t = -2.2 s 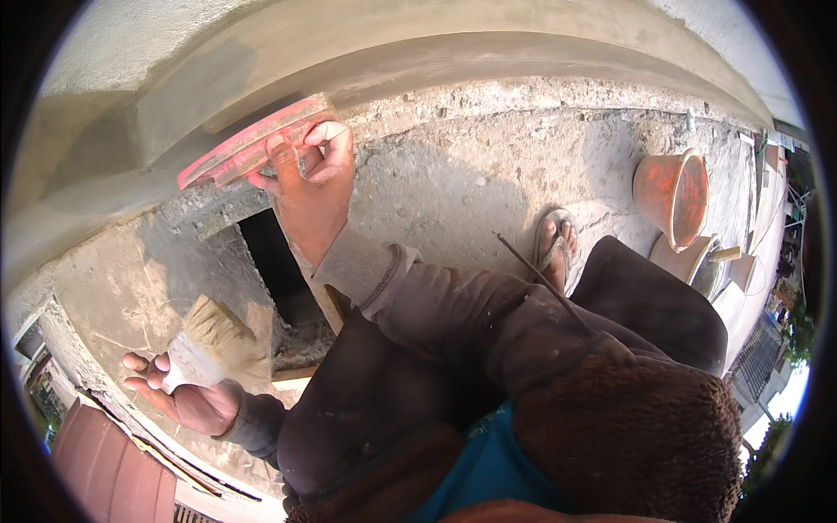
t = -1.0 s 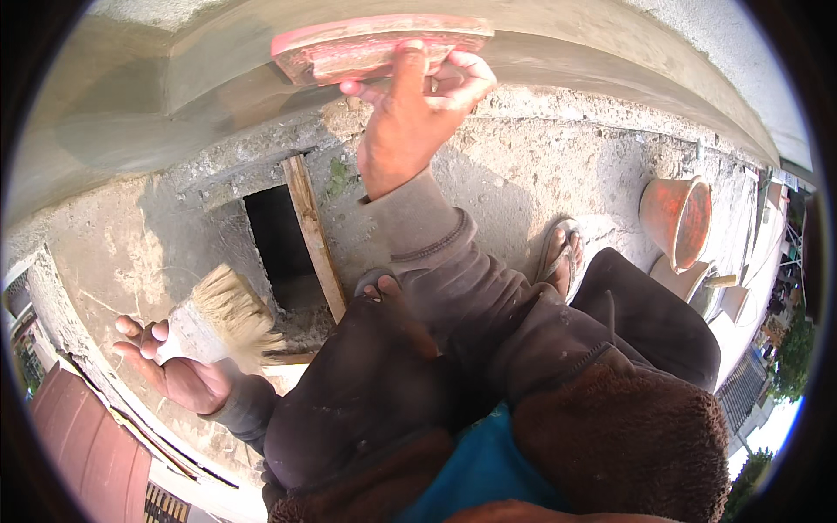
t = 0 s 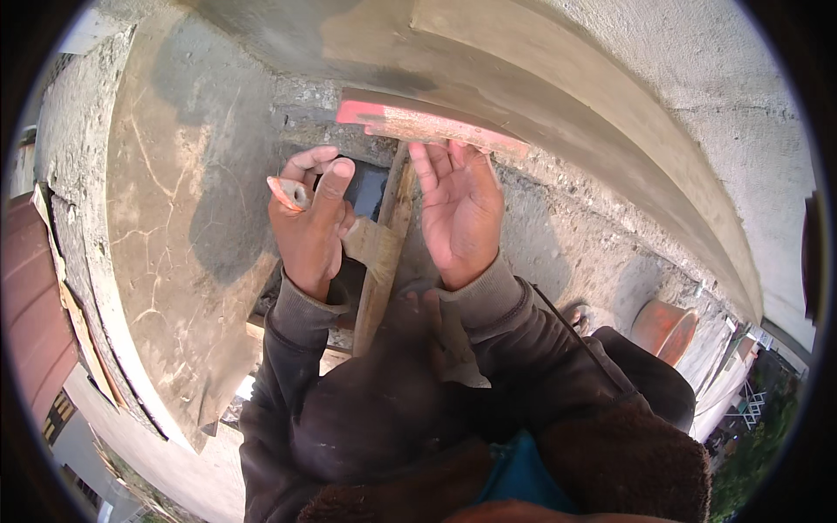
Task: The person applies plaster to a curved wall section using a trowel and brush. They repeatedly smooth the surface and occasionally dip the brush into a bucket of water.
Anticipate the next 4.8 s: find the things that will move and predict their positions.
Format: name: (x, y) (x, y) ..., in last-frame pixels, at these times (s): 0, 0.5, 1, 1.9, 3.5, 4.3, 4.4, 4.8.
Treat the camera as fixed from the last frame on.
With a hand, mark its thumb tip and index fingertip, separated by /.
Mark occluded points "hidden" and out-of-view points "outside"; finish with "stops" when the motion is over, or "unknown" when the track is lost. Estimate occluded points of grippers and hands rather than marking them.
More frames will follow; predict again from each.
red plastering float: (429, 127) (376, 130) (360, 72) (340, 58) (804, 210) (662, 344) (666, 325) hidden
wide wooden-handled paintbrush: (343, 229) (352, 198) (611, 257) (700, 297) hidden (654, 300) (663, 292) (663, 290)
left hand: (334, 159)/(326, 149) (356, 149)/(352, 136) (365, 84)/(323, 69) (337, 54)/(301, 56) (782, 302)/(793, 227) (657, 302)/(664, 280) (661, 303)/(668, 279) (664, 316)/(663, 289)
right hand: (469, 142)/(457, 135) (394, 213)/(402, 167) (607, 278)/(610, 262) (674, 307)/(689, 293) (796, 228)/(796, 199) (667, 348)/(670, 344) (666, 325)/(666, 323) (671, 266)/(672, 258)

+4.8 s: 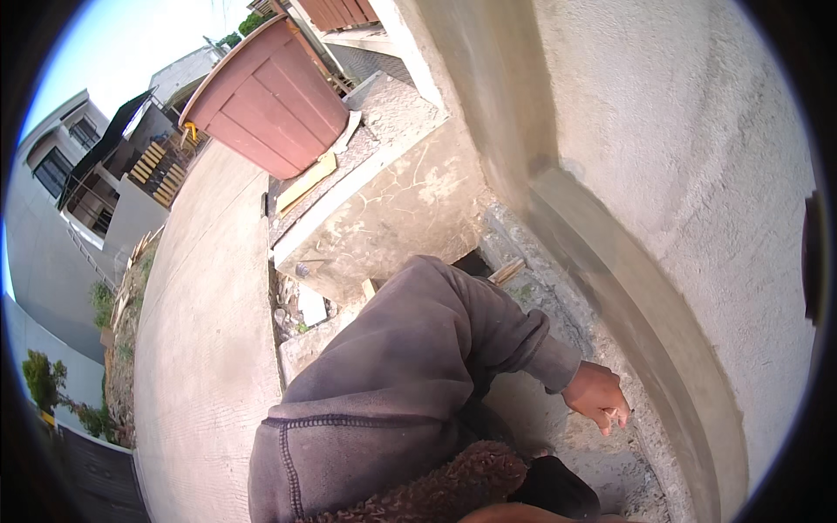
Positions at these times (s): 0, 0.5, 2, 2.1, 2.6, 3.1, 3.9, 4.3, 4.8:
red plastering float: hidden hidden outside outside outside outside (607, 364) (544, 236) (537, 217)
wide wooden-handled paintbrush: (615, 416) hidden (571, 348) (570, 347) (573, 352) (569, 351) (500, 289) (437, 260) (436, 260)
left hand: (603, 435)/(619, 424) (597, 417)/(615, 407) (573, 359)/(582, 355) (573, 359)/(583, 356) (574, 365)/(584, 360) (569, 363)/(579, 360) (493, 302)/(518, 275) (403, 236)/(410, 237) (406, 238)/(417, 247)
right hand: (663, 471)/(669, 467) (666, 407)/(672, 402) outside outside outside outside (608, 389)/(630, 352) (538, 254)/(529, 226) (534, 230)/(521, 203)

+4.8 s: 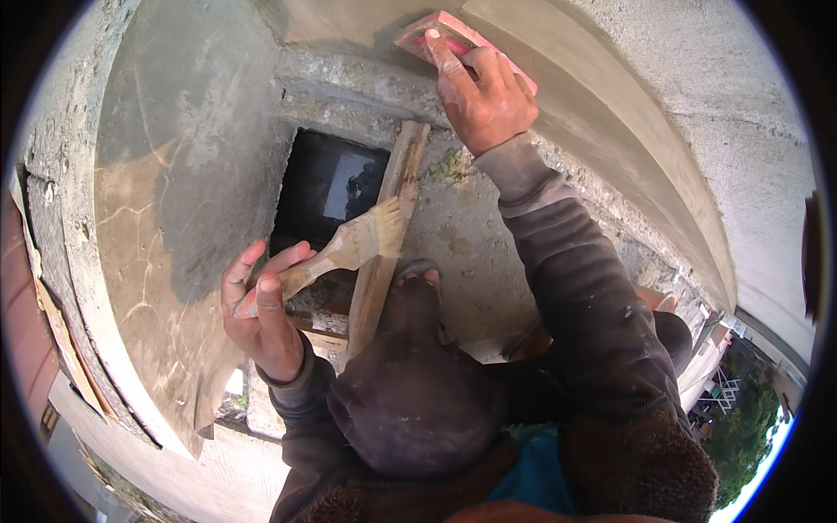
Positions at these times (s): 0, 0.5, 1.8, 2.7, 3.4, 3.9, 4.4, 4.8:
red plastering float: (464, 52) (464, 47) (470, 70) (458, 45) (512, 68) (499, 82) (612, 135) (543, 55)
wide wooden-handled paintbrush: (340, 250) (341, 246) (343, 254) (322, 243) (333, 241) (335, 239) (391, 185) (401, 194)
left hand: (261, 275)/(275, 251) (258, 271)/(258, 238) (252, 278)/(281, 261) (234, 280)/(225, 250) (236, 281)/(225, 249) (227, 288)/(218, 253) (277, 224)/(300, 193) (274, 226)/(299, 193)
right hand: (452, 74)/(425, 38) (447, 77)/(422, 37) (448, 85)/(429, 52) (429, 78)/(413, 38) (487, 103)/(475, 66) (474, 100)/(460, 66) (615, 149)/(604, 81) (559, 41)/(511, 14)

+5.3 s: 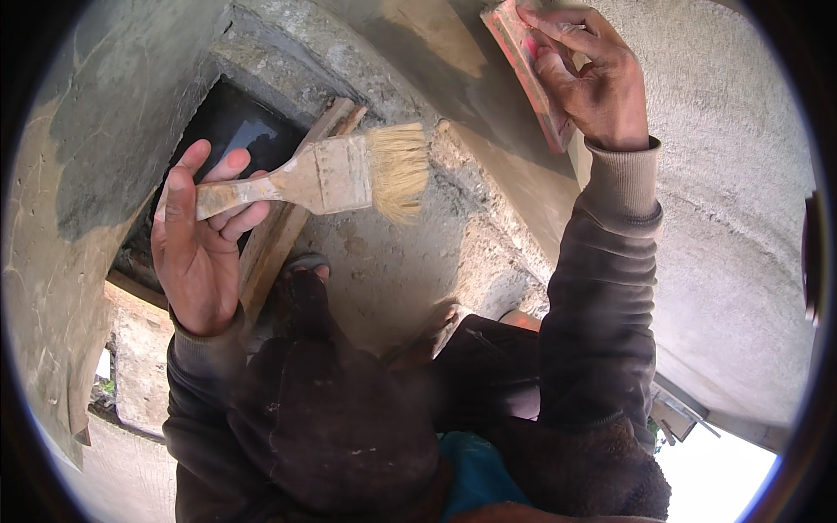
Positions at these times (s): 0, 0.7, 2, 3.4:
red plastering float: (530, 72) (536, 80) (362, 27) outside
wide wooden-handled paintbrush: (320, 177) (314, 173) (411, 210) (558, 293)
left hand: (165, 180)/(205, 145) (155, 184)/(193, 145) (354, 35)/(324, 0) outside
right hand: (540, 48)/(527, 16) (550, 70)/(532, 35) (414, 237)/(423, 213) (534, 299)/(548, 287)

